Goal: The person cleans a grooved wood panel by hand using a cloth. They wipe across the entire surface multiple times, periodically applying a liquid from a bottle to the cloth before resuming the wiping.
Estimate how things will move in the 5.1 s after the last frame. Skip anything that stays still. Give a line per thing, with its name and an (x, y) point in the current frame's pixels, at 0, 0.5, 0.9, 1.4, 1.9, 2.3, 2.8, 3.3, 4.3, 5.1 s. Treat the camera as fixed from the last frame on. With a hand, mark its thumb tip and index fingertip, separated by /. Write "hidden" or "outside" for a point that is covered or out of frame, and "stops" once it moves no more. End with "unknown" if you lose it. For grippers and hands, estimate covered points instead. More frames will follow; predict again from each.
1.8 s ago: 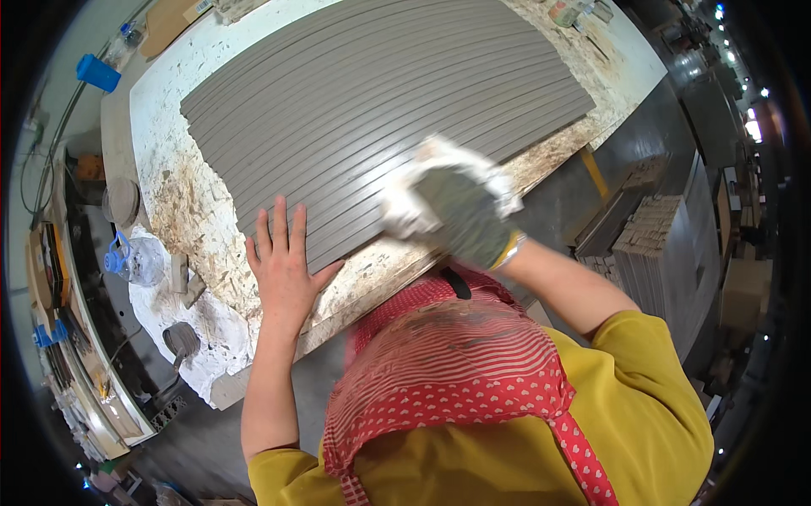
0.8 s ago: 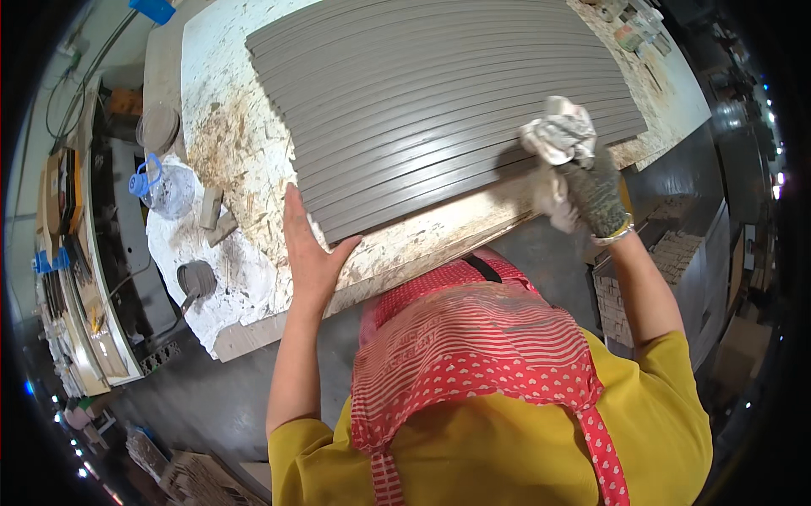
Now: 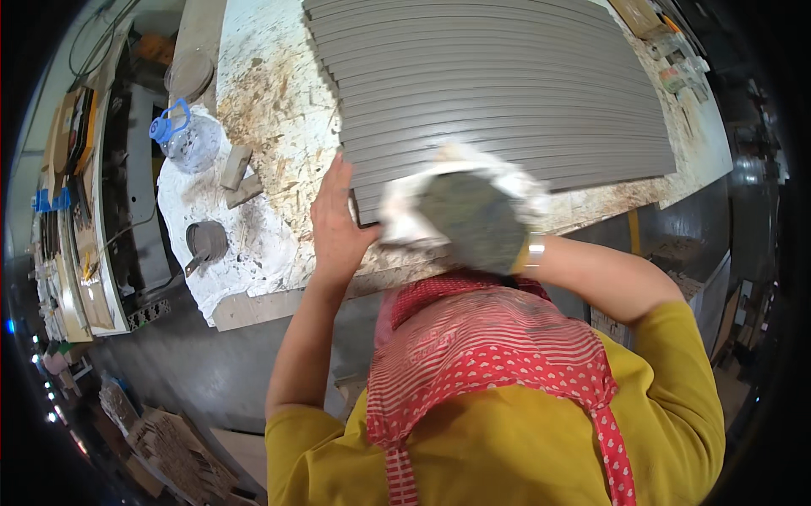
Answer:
stained white cloth: (450, 190) (463, 181) (484, 166) (437, 188) (369, 195) (504, 128) (515, 135) (516, 73) (403, 168) (397, 158)
left hand: (394, 222)/(350, 162) (391, 222)/(356, 187) (397, 222)/(355, 187) (382, 227)/(359, 180) (373, 217)/(360, 182) (397, 229)/(344, 193) (392, 216)/(356, 192) (396, 223)/(344, 211) (388, 202)/(367, 188) (396, 184)/(369, 175)
right hand: (429, 225)/(426, 208) (450, 222)/(438, 193) (484, 181)/(464, 152) (437, 248)/(402, 224) (372, 248)/(341, 218) (496, 98)/(479, 84) (514, 96)/(494, 84) (529, 54)/(509, 42) (429, 173)/(393, 178) (412, 144)/(380, 150)

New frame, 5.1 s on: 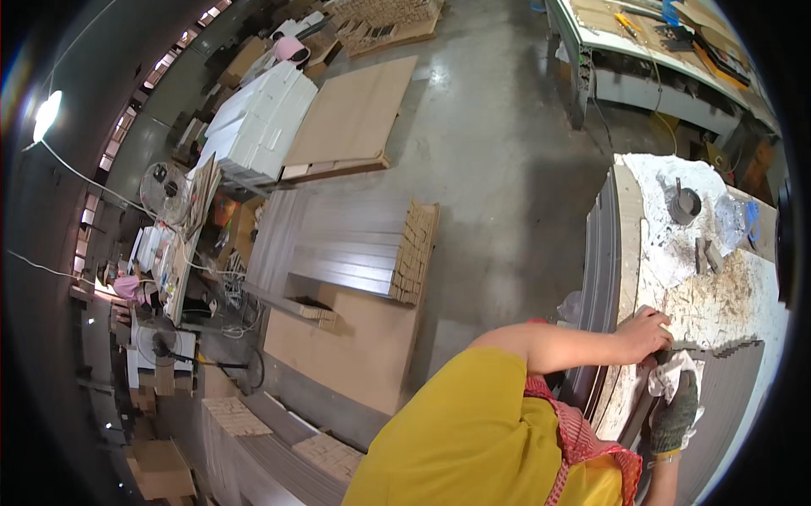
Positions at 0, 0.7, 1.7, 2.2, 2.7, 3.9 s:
stained white cloth: (672, 379) (695, 350) (660, 392) (658, 422) outside outside
left hand: (647, 369)/(661, 350) (640, 365)/(658, 336) (639, 378)/(677, 366) (633, 369)/(676, 366) (686, 363)/(701, 366) (673, 389)/(681, 373)
right hand: (673, 392)/(683, 370) (693, 353)/(695, 349) (630, 382)/(657, 377) (643, 418)/(660, 415) outside outside

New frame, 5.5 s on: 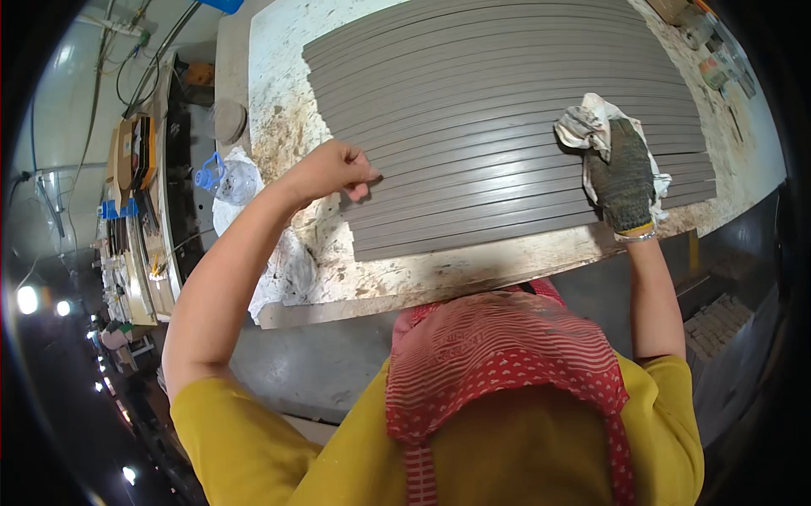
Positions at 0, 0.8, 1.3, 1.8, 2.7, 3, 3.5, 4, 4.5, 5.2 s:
stained white cloth: (596, 137) (598, 139) (598, 136) (603, 137) (359, 133) (508, 92) (575, 87) (571, 87) (566, 83) (564, 86)
left hand: (384, 176)/(369, 183) (408, 182)/(388, 188) (419, 178)/(400, 186) (328, 163)/(321, 156) (365, 187)/(358, 166) (335, 159)/(338, 155) (345, 144)/(343, 151) (348, 140)/(335, 149) (349, 141)/(327, 138) (357, 139)/(336, 133)
right hand: (594, 149)/(607, 118) (598, 152)/(611, 123) (597, 148)/(611, 120) (603, 154)/(617, 122) (348, 161)/(350, 150) (500, 71)/(498, 56) (565, 82)/(578, 62) (567, 85)/(581, 59) (562, 83)/(576, 61) (561, 86)/(571, 63)

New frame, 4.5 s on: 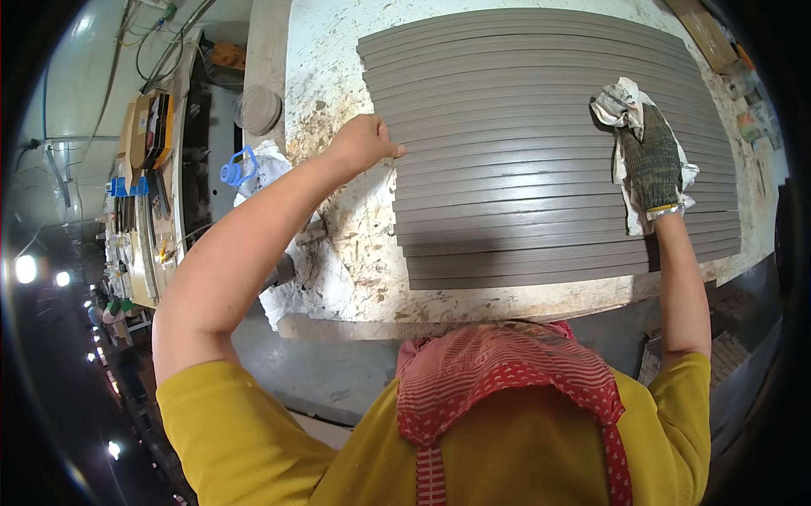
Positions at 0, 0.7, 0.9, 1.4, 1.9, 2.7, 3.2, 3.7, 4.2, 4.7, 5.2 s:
stained white cloth: (627, 126) (624, 128) (623, 128) (623, 126) (622, 126) (375, 152) (641, 186) (559, 239) (672, 201) (766, 205) (763, 180)
left hand: (403, 152)/(380, 146) (413, 151)/(392, 143) (411, 150)/(388, 143) (427, 147)/(404, 140) (387, 143)/(369, 140) (399, 187)/(411, 174) (433, 174)/(427, 136) (448, 175)/(451, 146) (695, 128)/(692, 145) unknown
right hand: (624, 126)/(639, 105) (623, 128)/(633, 106) (625, 127)/(633, 103) (619, 130)/(633, 105) (619, 128)/(632, 104) (370, 143)/(371, 135) (621, 180)/(619, 166) (584, 212)/(543, 198) (723, 245)/(722, 202) unknown

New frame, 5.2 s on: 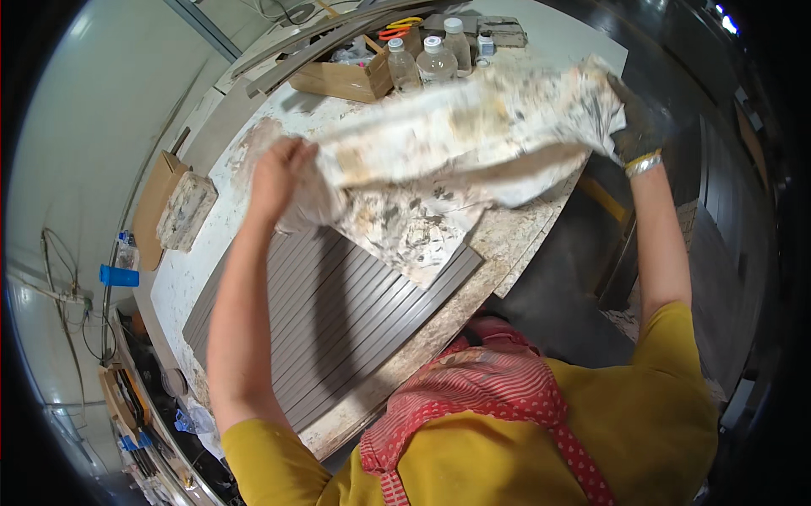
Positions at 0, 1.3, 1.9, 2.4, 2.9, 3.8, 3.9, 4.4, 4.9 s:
stained white cloth: (450, 158) (442, 189) (401, 212) (492, 93) (407, 156) (498, 206) (505, 208) (503, 193) (502, 187)
clear plastic bottle with green label: (437, 68) (437, 68) (437, 68) (437, 68) (437, 68) (437, 68) (437, 68) (439, 74) (462, 164)
left hand: (315, 148)/(308, 146) (302, 207)/(321, 200) (340, 244)/(338, 227) (410, 104)/(395, 55) (375, 105)/(404, 98) (484, 214)/(489, 221) (482, 205)/(480, 214) (461, 97)/(428, 78) (445, 201)/(454, 154)
right hand: (612, 80)/(596, 70) (559, 98)/(550, 94) (515, 160)/(508, 149) (547, 22)/(519, 16) (498, 153)/(501, 93) (505, 197)/(493, 175) (503, 204)/(492, 187) (534, 197)/(530, 174) (517, 193)/(514, 163)

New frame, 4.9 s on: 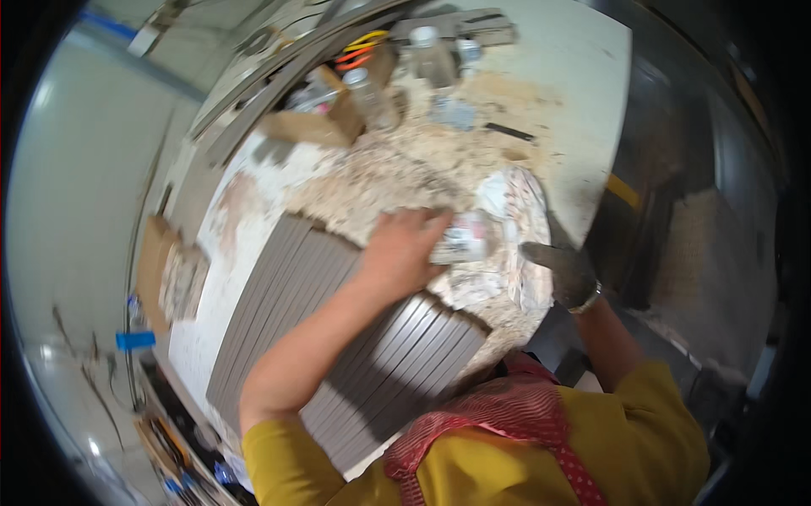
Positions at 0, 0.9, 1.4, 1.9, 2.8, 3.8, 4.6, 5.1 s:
stained white cloth: (509, 240) (514, 252) (526, 240) (513, 260) (513, 260) (516, 263) (520, 266) (512, 270)
clear plastic bottle with green label: (459, 238) (421, 272) (433, 248) (415, 287) (407, 277) (440, 279) (484, 268) (475, 269)
left hand: (444, 267)/(450, 212) (475, 261)/(472, 226) (489, 238)/(490, 226) (445, 265)/(456, 238) (421, 256)/(439, 232) (433, 266)/(448, 237) (445, 270)/(459, 234) (439, 268)/(457, 231)
right hand: (527, 252)/(522, 205) (551, 240)/(524, 224) (564, 223)/(537, 213) (547, 245)/(526, 225) (532, 266)/(530, 223) (542, 249)/(527, 218) (548, 248)/(525, 235) (542, 248)/(519, 239)

